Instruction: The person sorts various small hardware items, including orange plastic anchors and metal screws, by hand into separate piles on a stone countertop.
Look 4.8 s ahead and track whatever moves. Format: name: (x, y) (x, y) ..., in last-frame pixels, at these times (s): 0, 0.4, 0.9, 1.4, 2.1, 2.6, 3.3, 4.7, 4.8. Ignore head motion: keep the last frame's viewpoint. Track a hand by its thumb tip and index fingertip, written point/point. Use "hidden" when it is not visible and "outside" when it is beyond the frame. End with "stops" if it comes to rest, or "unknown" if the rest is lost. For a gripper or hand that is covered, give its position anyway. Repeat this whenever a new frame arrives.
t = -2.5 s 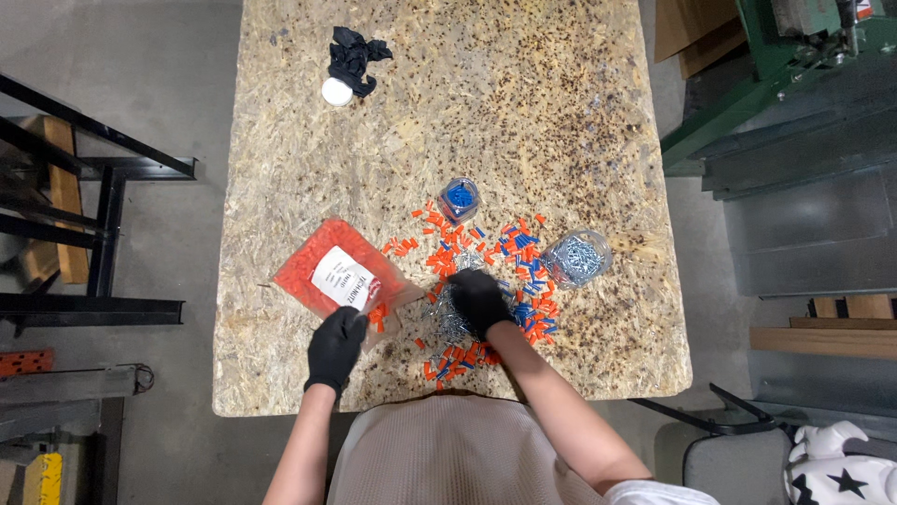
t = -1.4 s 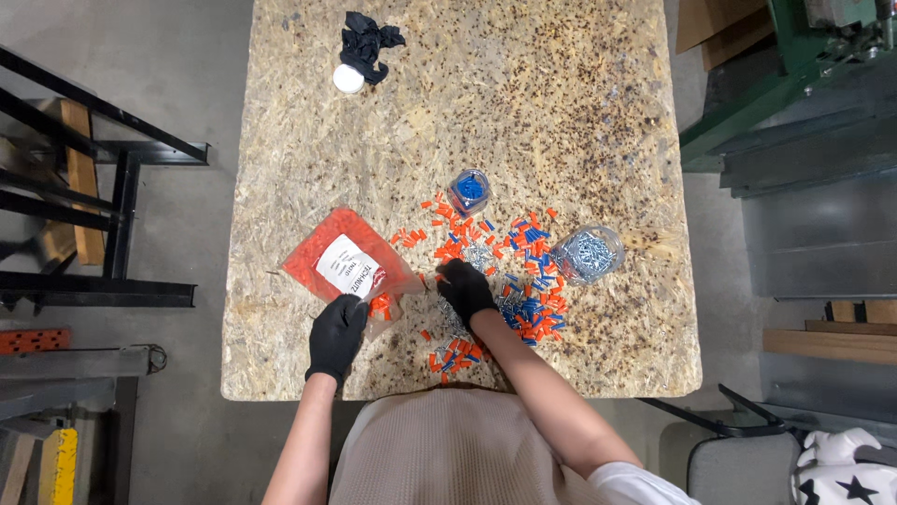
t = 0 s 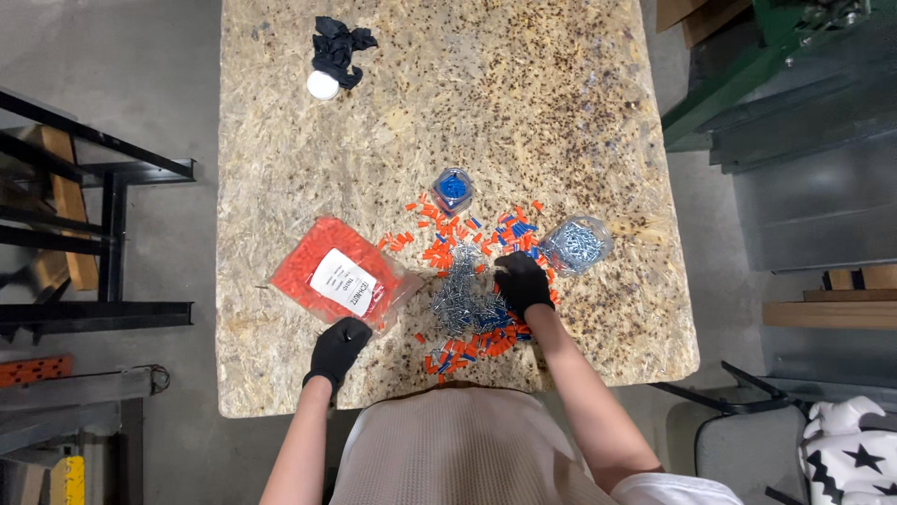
left hand: (371, 331)/(358, 337) (373, 332)/(358, 338) (372, 331)/(360, 336) (373, 331)/(360, 338) (373, 332)/(357, 341) (371, 331)/(355, 340) (403, 327)/(378, 321) (361, 305)/(354, 306) (361, 308)/(354, 309)
right hand: (489, 272)/(495, 261) (481, 240)/(480, 235) (443, 238)/(438, 231) (456, 196)/(457, 187) (476, 278)/(472, 261) (470, 277)/(474, 274) (570, 252)/(569, 245) (374, 320)/(374, 315) (403, 314)/(399, 296)

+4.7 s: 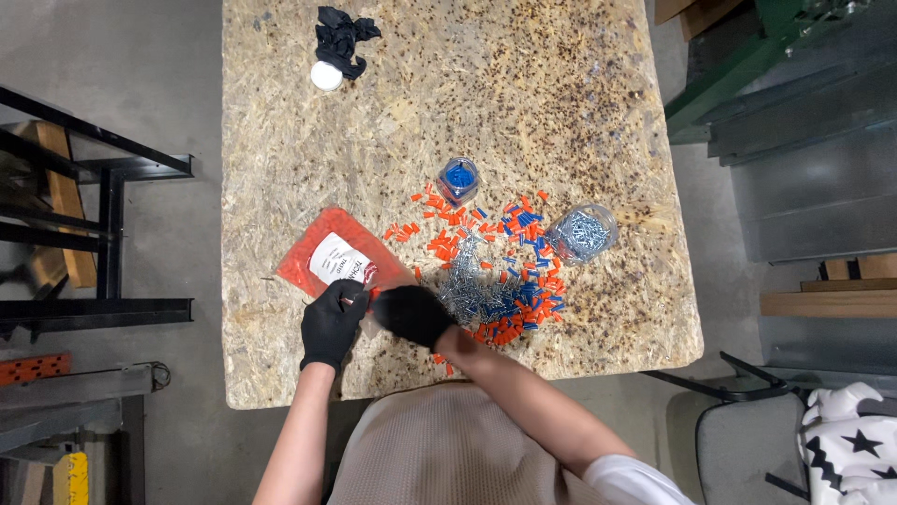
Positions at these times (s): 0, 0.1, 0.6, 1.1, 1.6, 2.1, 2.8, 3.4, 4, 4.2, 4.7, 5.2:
left hand: (366, 294)/(359, 295) (366, 297)/(359, 298) (381, 312)/(372, 305) (382, 310)/(372, 307) (383, 313)/(373, 310) (384, 311)/(373, 312) (377, 309)/(367, 307) (364, 300)/(354, 296) (373, 310)/(372, 315) (434, 347)/(430, 331) (444, 338)/(435, 320) (394, 315)/(392, 313)
right hand: (377, 311)/(377, 306) (406, 305)/(402, 287) (476, 212)/(477, 195) (475, 191)/(476, 190) (518, 227)/(518, 229) (482, 263)/(479, 260) (555, 244)/(560, 233) (482, 334)/(485, 314) (481, 341)/(475, 323) (478, 337)/(471, 321) (453, 338)/(449, 323) (461, 314)/(463, 313)

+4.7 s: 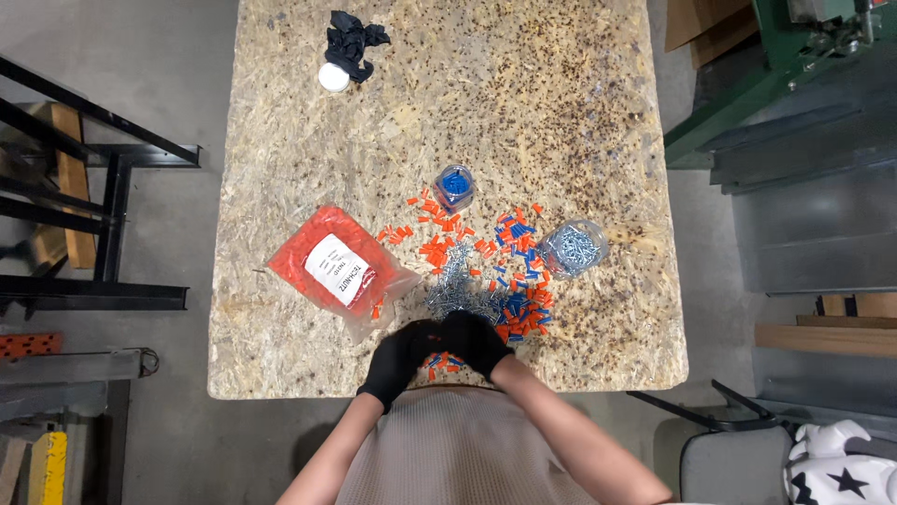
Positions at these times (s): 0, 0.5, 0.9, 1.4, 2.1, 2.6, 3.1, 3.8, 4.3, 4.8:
left hand: (434, 341)/(427, 322) (386, 315)/(385, 313) (392, 318)/(394, 317) (385, 315)/(377, 307) (382, 340)/(389, 332) (386, 342)/(388, 336) (388, 346)/(388, 337) (376, 340)/(381, 341) stops
right hand: (444, 343)/(441, 328) (452, 319)/(455, 319) (489, 309)/(488, 297) (501, 291)/(504, 282) (480, 262)/(479, 253) (472, 330)/(479, 313) (474, 288)/(475, 278) (490, 268)/(495, 256) (443, 308)/(442, 292) (480, 285)/(484, 277)

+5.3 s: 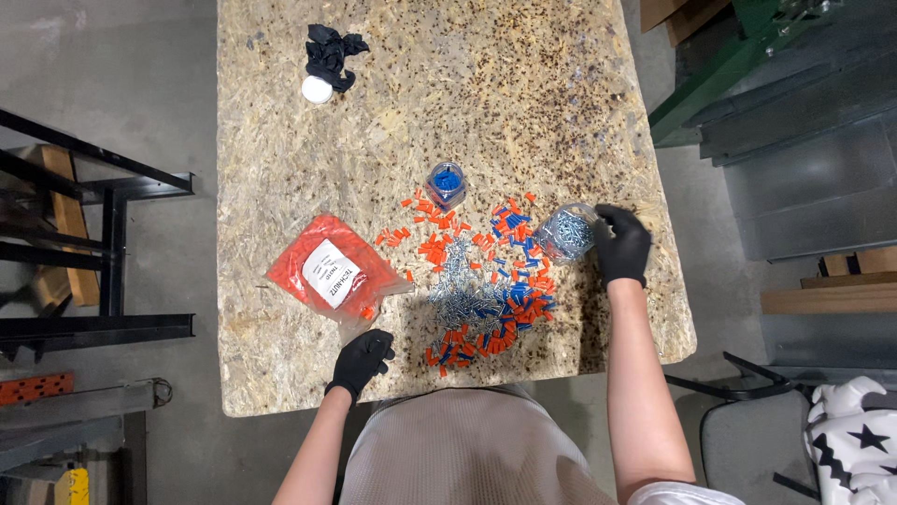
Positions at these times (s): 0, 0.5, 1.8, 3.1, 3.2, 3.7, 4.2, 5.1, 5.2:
left hand: (385, 342)/(390, 340) (385, 342)/(389, 341) (347, 314)/(337, 302) (440, 363)/(431, 339) (441, 363)/(431, 340) (439, 363)/(428, 342) (438, 363)/(428, 340) stops
right hand: (603, 220)/(601, 209) (449, 336)/(445, 320) (375, 316)/(382, 311) (447, 368)/(454, 355) (448, 364)/(455, 355) (447, 359)/(455, 349) (447, 189)/(454, 188) (505, 296)/(508, 298) (508, 294)/(512, 298)

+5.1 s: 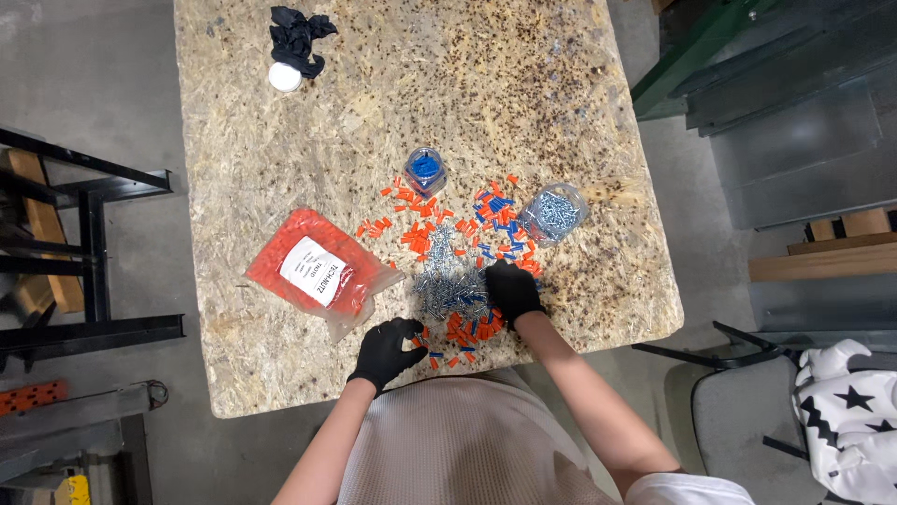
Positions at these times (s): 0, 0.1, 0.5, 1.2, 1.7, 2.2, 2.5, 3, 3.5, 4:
left hand: (427, 351)/(419, 328) (426, 350)/(419, 328) (429, 350)/(419, 330) (426, 351)/(419, 328) (418, 341)/(412, 317) (413, 360)/(403, 345) (412, 362)/(405, 352) (397, 353)/(392, 350) (398, 349)/(390, 348) (402, 350)/(395, 343)
right hand: (490, 282)/(494, 284) (493, 280)/(497, 283) (488, 275)/(496, 274) (565, 219)/(576, 206) (438, 332)/(438, 321) (430, 356)/(426, 343) (437, 339)/(440, 334) (424, 360)/(420, 350) (376, 311)/(376, 304) (449, 313)/(442, 306)

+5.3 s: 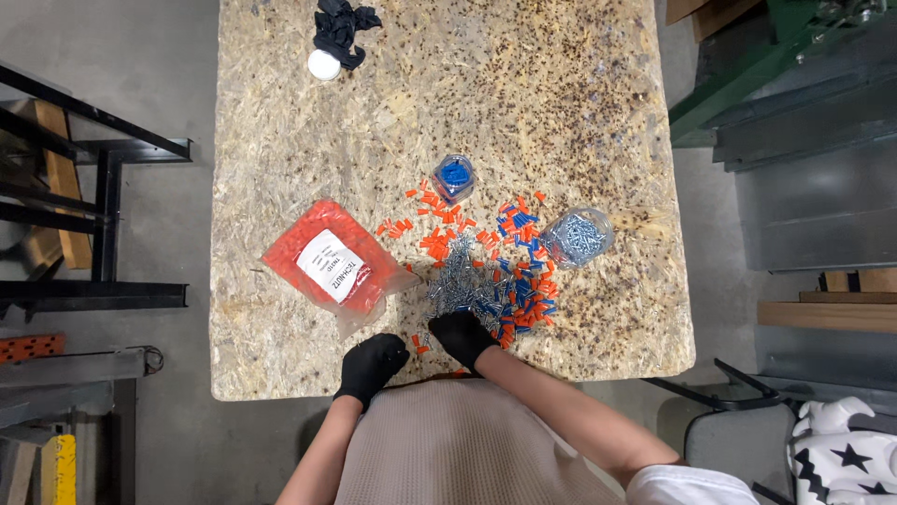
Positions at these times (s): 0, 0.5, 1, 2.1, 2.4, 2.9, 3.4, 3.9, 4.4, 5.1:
left hand: (406, 354)/(400, 353) (405, 352)/(399, 351) (407, 355)/(401, 348) (404, 354)/(394, 353) (404, 353)/(394, 354) (401, 354)/(399, 354) (403, 355)/(399, 350) (403, 353)/(398, 346) (413, 357)/(404, 340) (423, 353)/(423, 335)
right hand: (438, 333)/(436, 328) (458, 185)/(461, 182) (494, 314)/(503, 294) (481, 298)/(492, 293) (481, 296)/(487, 292) (558, 252)/(559, 246) (515, 273)/(516, 266) (589, 243)/(592, 237) (484, 328)/(485, 317) (454, 376)/(453, 363)

